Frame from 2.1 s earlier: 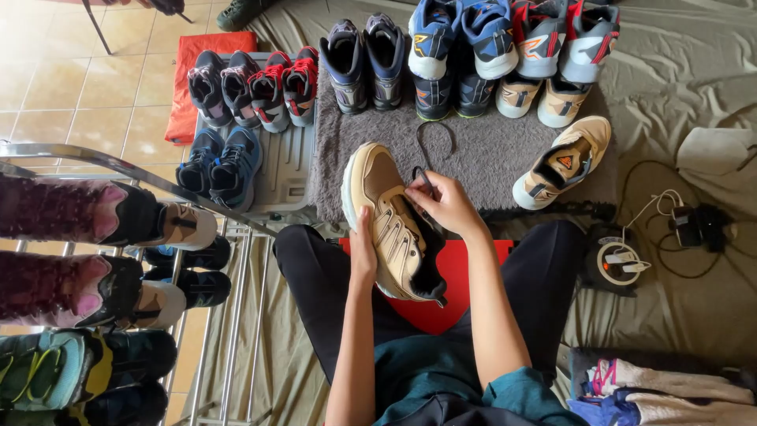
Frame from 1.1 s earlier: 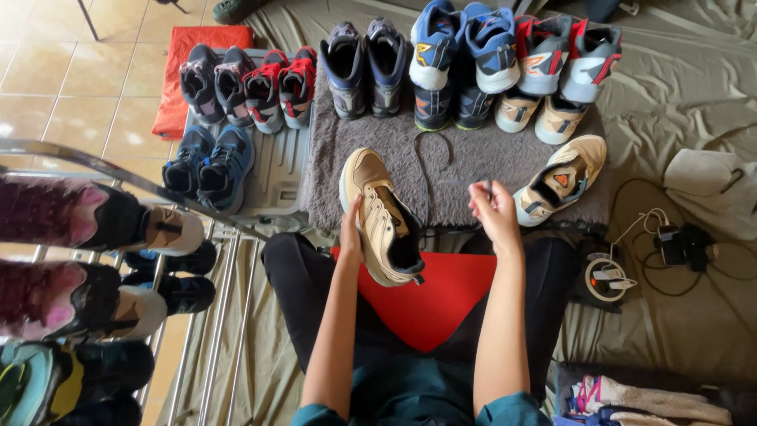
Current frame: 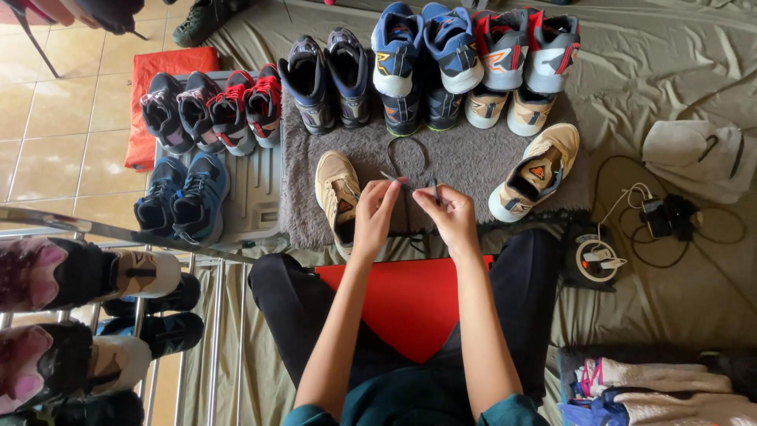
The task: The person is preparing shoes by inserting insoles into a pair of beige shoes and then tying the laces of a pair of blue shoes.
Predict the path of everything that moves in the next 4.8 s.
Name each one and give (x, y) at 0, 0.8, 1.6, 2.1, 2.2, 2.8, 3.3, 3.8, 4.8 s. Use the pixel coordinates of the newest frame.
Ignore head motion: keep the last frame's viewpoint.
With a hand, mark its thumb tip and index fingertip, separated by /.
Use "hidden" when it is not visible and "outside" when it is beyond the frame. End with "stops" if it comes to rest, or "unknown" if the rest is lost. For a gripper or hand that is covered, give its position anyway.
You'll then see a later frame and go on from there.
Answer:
black shoelace: (408, 189) (402, 225) (431, 238) (422, 235) (411, 232) (391, 235) (381, 234) (414, 236) (392, 239)
left hand: (397, 182)/(404, 185) (377, 183)/(397, 182) (428, 242)/(441, 252) (415, 234)/(430, 246) (404, 231)/(424, 233) (358, 211)/(367, 196) (350, 212)/(360, 195) (388, 218)/(404, 207) (379, 222)/(394, 209)
right hand: (412, 194)/(415, 190) (412, 228)/(414, 256) (438, 209)/(438, 222) (427, 212)/(426, 221) (423, 211)/(423, 223) (404, 244)/(407, 259) (402, 240)/(404, 248) (429, 211)/(432, 224) (413, 217)/(413, 229)

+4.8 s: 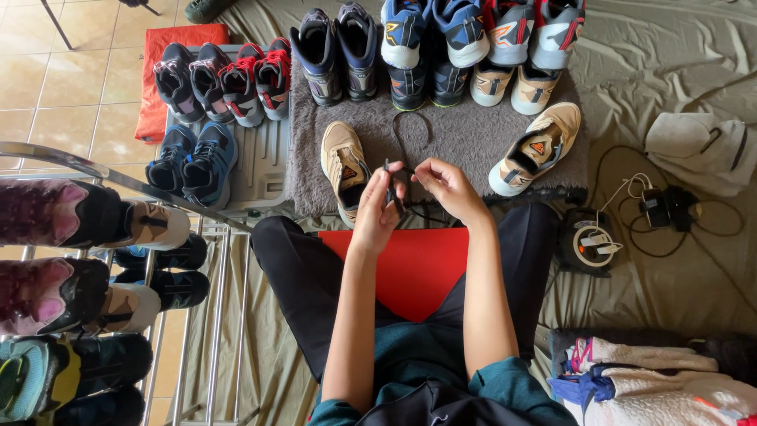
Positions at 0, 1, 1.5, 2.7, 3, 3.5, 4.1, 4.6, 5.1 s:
black shoelace: (395, 192) (375, 194) (410, 192) (391, 188) (383, 183) (375, 188) (378, 198) (371, 212) (371, 196)
left hand: (383, 174)/(398, 163) (349, 170)/(354, 155) (390, 175)/(404, 168) (383, 175)/(395, 163) (365, 173)/(369, 156) (355, 173)/(356, 156) (316, 181)/(321, 169) (331, 175)/(337, 162) (353, 168)/(363, 156)
right hand: (415, 170)/(415, 183) (400, 207)/(397, 216) (431, 167)/(436, 186) (418, 176)/(417, 189) (410, 189)/(409, 204) (398, 196)/(397, 205) (440, 175)/(439, 186) (418, 192)/(414, 189) (381, 201)/(381, 215)

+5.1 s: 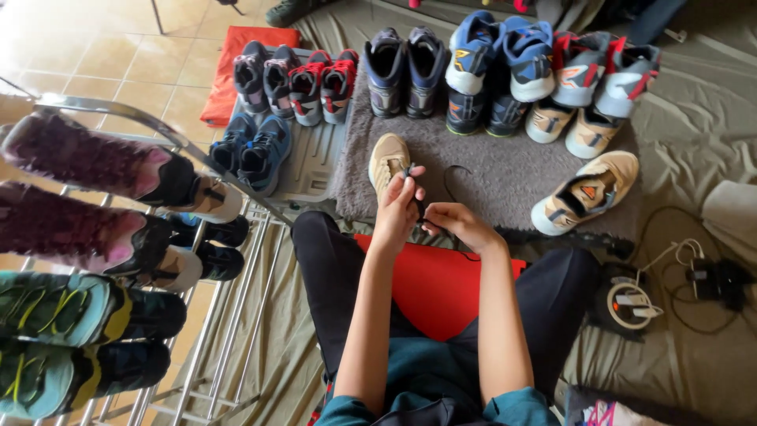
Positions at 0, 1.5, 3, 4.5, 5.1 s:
black shoelace: (420, 207) (453, 221) (403, 197) (414, 199) (411, 201)
left hand: (409, 177)/(420, 168) (449, 218)/(459, 234) (387, 178)/(389, 163) (387, 199)/(387, 196) (432, 214)/(434, 219)
right hand: (428, 214)/(426, 227) (468, 175)/(470, 193) (420, 221)/(420, 233) (476, 194)/(476, 207) (460, 191)/(454, 183)

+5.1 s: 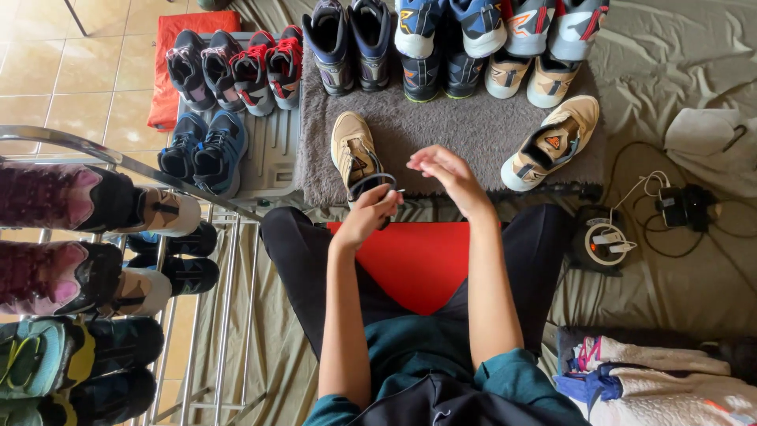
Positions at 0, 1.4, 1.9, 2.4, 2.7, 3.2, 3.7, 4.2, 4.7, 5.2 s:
black shoelace: (373, 182) (369, 169) (397, 187) (406, 187) (411, 191) (392, 197) (354, 212) (318, 224) (313, 225) (268, 219)
left hand: (396, 192)/(400, 197) (323, 175)/(330, 179) (399, 185)/(408, 192) (411, 184)/(422, 184) (411, 190)/(408, 183) (397, 201)/(394, 215) (356, 222)/(357, 231) (323, 234)/(320, 234) (316, 237)/(314, 244) (265, 226)/(284, 239)
right hand: (419, 164)/(412, 157) (465, 165)/(466, 160) (400, 180)/(384, 171) (406, 178)/(401, 174) (413, 176)/(412, 176) (395, 185)/(395, 185) (353, 200)/(352, 201) (317, 214)/(316, 213) (291, 213)/(292, 217) (281, 218)/(272, 218)

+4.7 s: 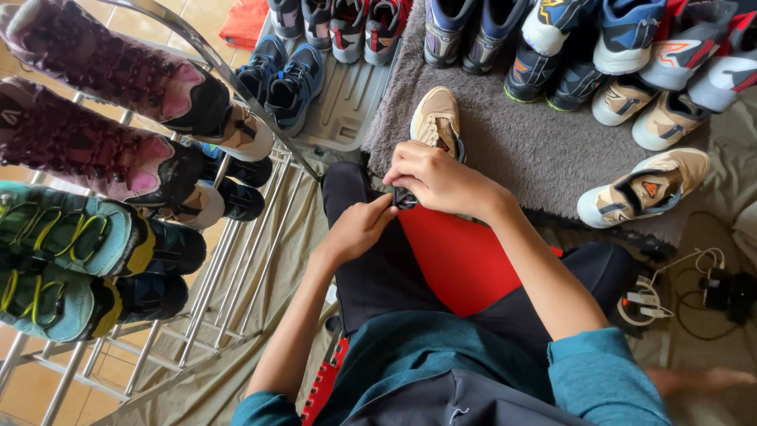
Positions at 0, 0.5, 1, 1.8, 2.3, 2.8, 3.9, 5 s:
black shoelace: (402, 199) (358, 178) (371, 174) (383, 179) (408, 189) (448, 191) (532, 151) (498, 152)
left hand: (397, 211)/(388, 216) (352, 184)/(365, 202) (367, 186)/(378, 202) (384, 184)/(378, 181) (403, 193)/(405, 196) (444, 195)/(438, 192) (521, 161)/(524, 157) (489, 161)/(491, 157)
right hand: (392, 181)/(391, 185) (374, 181)/(365, 178) (372, 180)/(377, 179) (391, 190)/(388, 193) (417, 180)/(413, 192) (447, 170)/(441, 180) (517, 157)/(519, 152) (501, 166)/(493, 171)

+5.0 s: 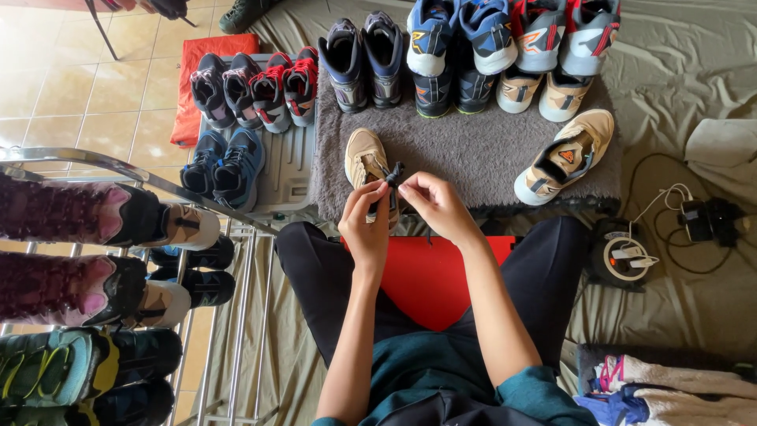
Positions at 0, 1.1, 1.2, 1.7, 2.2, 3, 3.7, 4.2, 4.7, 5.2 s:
black shoelace: (392, 179) (414, 211) (411, 209) (380, 194) (384, 189) (382, 190) (413, 214) (390, 194) (382, 203) (396, 208)
left hand: (386, 188)/(385, 185) (410, 221)/(410, 222) (410, 221)/(408, 219) (372, 199)/(367, 199) (379, 197)/(375, 195) (373, 197)/(372, 192) (410, 228)/(412, 227) (378, 203)/(373, 202) (371, 204)/(368, 203) (389, 210)/(392, 206)
right hand: (400, 188)/(396, 195) (426, 172)/(406, 174) (426, 184)/(403, 180) (388, 220)/(390, 228) (385, 201)/(383, 192) (393, 199)/(393, 210) (428, 176)/(406, 179) (387, 218)/(388, 209) (384, 234)/(386, 239) (405, 202)/(400, 211)

